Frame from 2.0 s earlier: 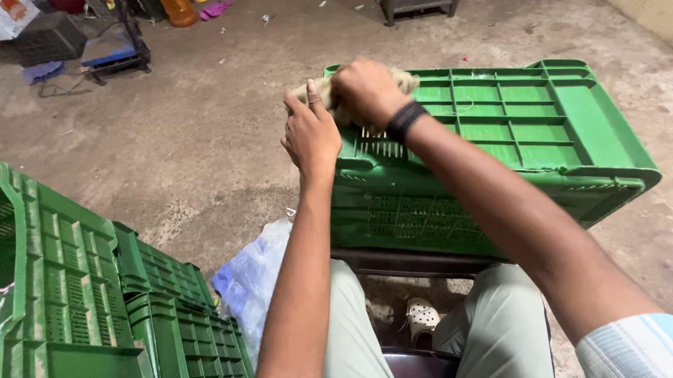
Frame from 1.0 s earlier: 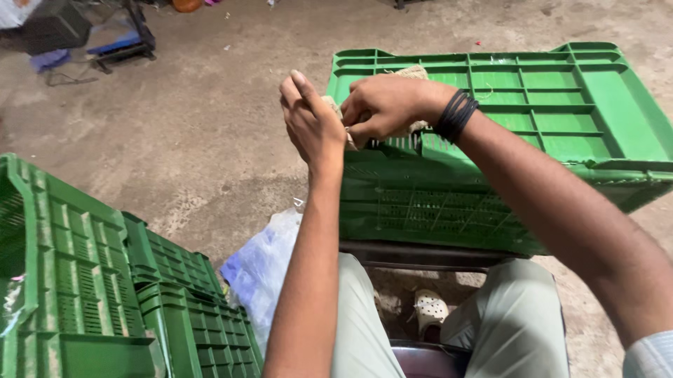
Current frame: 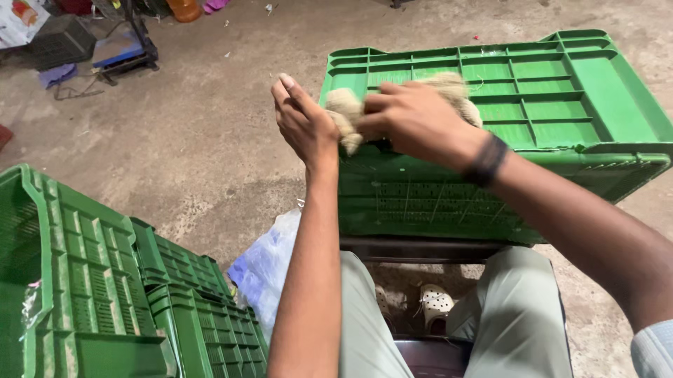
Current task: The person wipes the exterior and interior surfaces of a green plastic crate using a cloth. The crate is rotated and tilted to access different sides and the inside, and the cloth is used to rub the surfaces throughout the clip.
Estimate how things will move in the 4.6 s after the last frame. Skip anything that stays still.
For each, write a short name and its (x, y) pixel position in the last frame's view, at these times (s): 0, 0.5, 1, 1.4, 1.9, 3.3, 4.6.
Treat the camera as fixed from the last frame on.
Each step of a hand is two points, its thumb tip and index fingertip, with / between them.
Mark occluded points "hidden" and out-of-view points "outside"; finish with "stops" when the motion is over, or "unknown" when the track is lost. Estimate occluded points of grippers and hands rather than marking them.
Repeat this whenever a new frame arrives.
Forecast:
beige cloth: (405, 107) (499, 112) (457, 105) (502, 90) (466, 101) (335, 63) (385, 55)
left hand: (285, 78)/(294, 83) (340, 78)/(323, 88) (391, 99)/(396, 78) (370, 111)/(391, 88) (373, 112)/(389, 92) (326, 66)/(326, 78) (301, 65)/(315, 71)
right hand: (386, 130)/(364, 131) (513, 150)/(520, 105) (483, 138)/(468, 113) (521, 122)/(510, 85) (489, 130)/(471, 102) (344, 95)/(336, 85) (347, 82)/(334, 70)

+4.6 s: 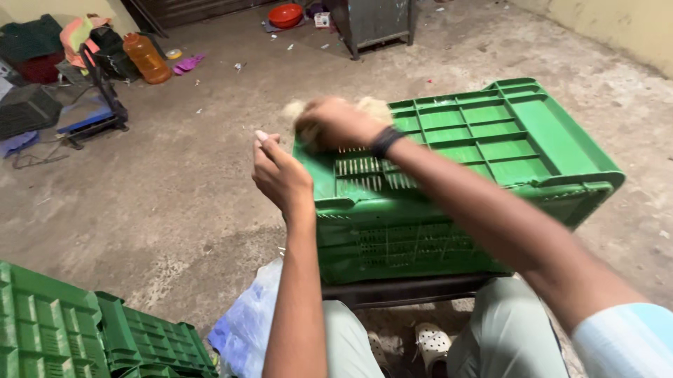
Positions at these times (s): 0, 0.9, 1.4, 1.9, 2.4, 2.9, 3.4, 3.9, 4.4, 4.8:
green plastic crate: (442, 187) (442, 187) (442, 187) (442, 187) (442, 187) (435, 188) (442, 198) (431, 197) (447, 193) (447, 193)
beige cloth: (342, 113) (525, 103) (440, 137) (471, 158) (508, 264) (555, 266) outside (573, 123) (564, 147) (549, 141)
left hand: (260, 135)/(276, 136) (292, 147)/(288, 152) (345, 149)/(323, 136) (340, 145)/(321, 140) (302, 147)/(295, 121) (300, 246)/(310, 234) (218, 152)/(269, 169) (297, 159)/(303, 171) (404, 149)/(379, 131) (496, 129)/(475, 124)
right hand: (309, 141)/(295, 131) (553, 114)/(539, 93) (437, 170)/(419, 171) (484, 186)/(477, 180) (543, 257)/(545, 241) (580, 233)/(571, 224) outside/(655, 123) (583, 106)/(579, 94) (595, 152)/(580, 135) (563, 158)/(548, 127)

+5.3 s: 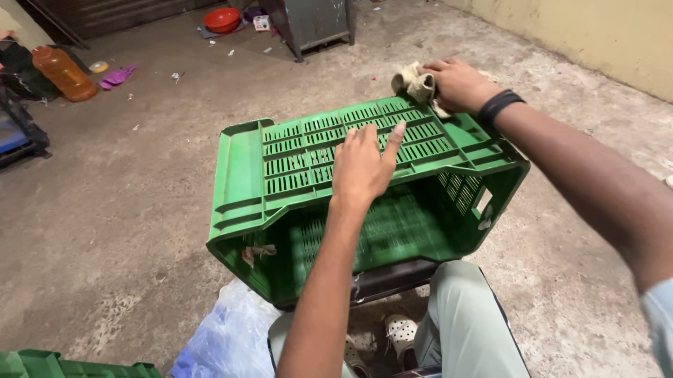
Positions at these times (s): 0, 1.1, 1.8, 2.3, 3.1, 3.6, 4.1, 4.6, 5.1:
beige cloth: (426, 86) (435, 79) (494, 136) (343, 117) (382, 138) (315, 155) (296, 168) (314, 167) (317, 160)
left hand: (402, 129)/(375, 133) (387, 129)/(374, 130) (388, 124)/(364, 137) (350, 112)/(338, 119) (245, 152)/(222, 147) (198, 149)/(206, 142) (197, 150)/(203, 142) (188, 152)/(198, 139) (153, 161)/(203, 134)
right hand: (433, 92)/(417, 71) (446, 93)/(442, 81) (477, 130)/(474, 117) (337, 122)/(341, 113) (383, 168)/(378, 141) (350, 193)/(340, 165) (311, 196)/(293, 179) (343, 197)/(331, 174) (327, 184)/(319, 158)

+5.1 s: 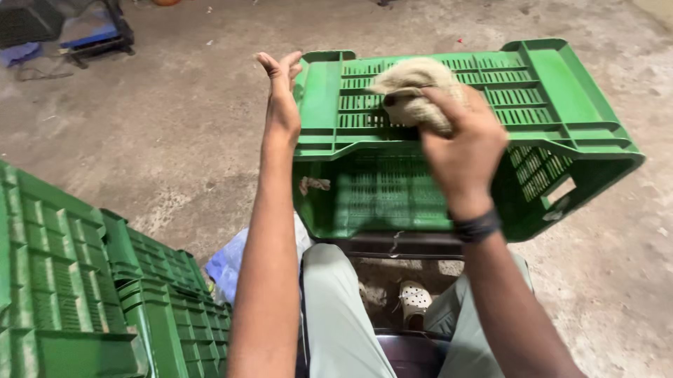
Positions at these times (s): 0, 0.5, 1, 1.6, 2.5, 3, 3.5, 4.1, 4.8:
beige cloth: (417, 92) (295, 76) (275, 81) (299, 53) (308, 56) (360, 67) (325, 58) (357, 86) (310, 60)
left hand: (258, 63)/(297, 52) (242, 68)/(281, 58) (285, 55)/(270, 51) (306, 64)/(275, 54) (300, 64)/(272, 52) (297, 65)/(273, 57) (297, 65)/(274, 55) (288, 65)/(272, 56) (269, 67)/(266, 76)
right hand: (419, 120)/(421, 90) (305, 87)/(312, 81) (311, 89)/(307, 77) (314, 74)/(295, 44) (308, 74)/(295, 60) (310, 97)/(308, 85) (304, 73)/(292, 58) (321, 137)/(313, 115) (316, 74)/(300, 57)

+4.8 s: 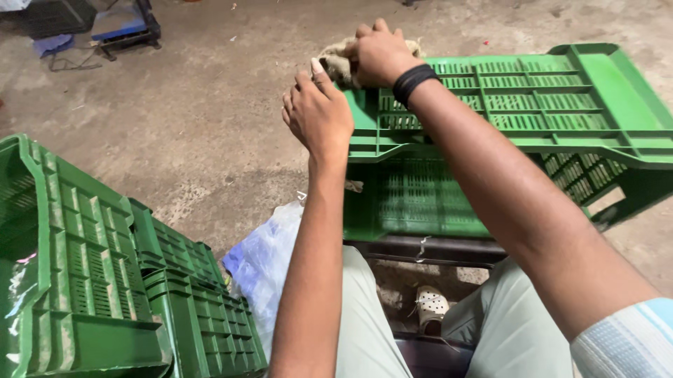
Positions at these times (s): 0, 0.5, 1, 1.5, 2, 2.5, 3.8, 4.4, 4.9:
beige cloth: (352, 61) (402, 90) (402, 92) (560, 84) (436, 77) (566, 66) (469, 43) (526, 56) (526, 67)
left hand: (319, 66)/(312, 75) (317, 66)/(315, 78) (331, 66)/(313, 75) (335, 81)/(323, 89) (388, 68)/(384, 49) (424, 72)/(402, 62) (438, 78)/(408, 45) (429, 65)/(397, 46) (426, 82)/(412, 57)
right hand: (357, 75)/(342, 57) (417, 121)/(415, 90) (418, 119)/(412, 103) (580, 119)/(580, 95) (446, 105)/(435, 99) (578, 85)/(575, 59) (462, 55)/(467, 41) (524, 69)/(521, 54) (527, 116)/(515, 75)

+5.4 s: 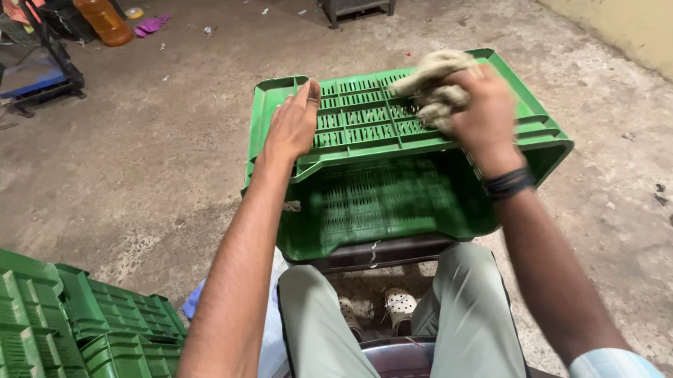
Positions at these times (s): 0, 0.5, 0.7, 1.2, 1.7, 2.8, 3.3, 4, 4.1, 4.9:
beige cloth: (436, 88) (346, 97) (325, 106) (336, 120) (312, 78) (309, 83) (398, 111) (410, 59) (418, 61) (458, 48)
left hand: (319, 89)/(311, 81) (321, 91)/(309, 80) (311, 88)/(306, 80) (309, 93)/(291, 80) (327, 113)/(297, 89) (323, 105)/(290, 86) (318, 102)/(288, 88) (330, 124)/(320, 97) (326, 127)/(322, 100) (320, 106)/(295, 91)
right hand: (451, 100)/(448, 81) (358, 128)/(341, 107) (336, 136)/(319, 111) (362, 141)/(340, 113) (311, 72)/(309, 66) (316, 92)/(308, 86) (433, 133)/(413, 112) (417, 60)/(402, 52) (427, 80)/(415, 61) (459, 49)/(458, 46)

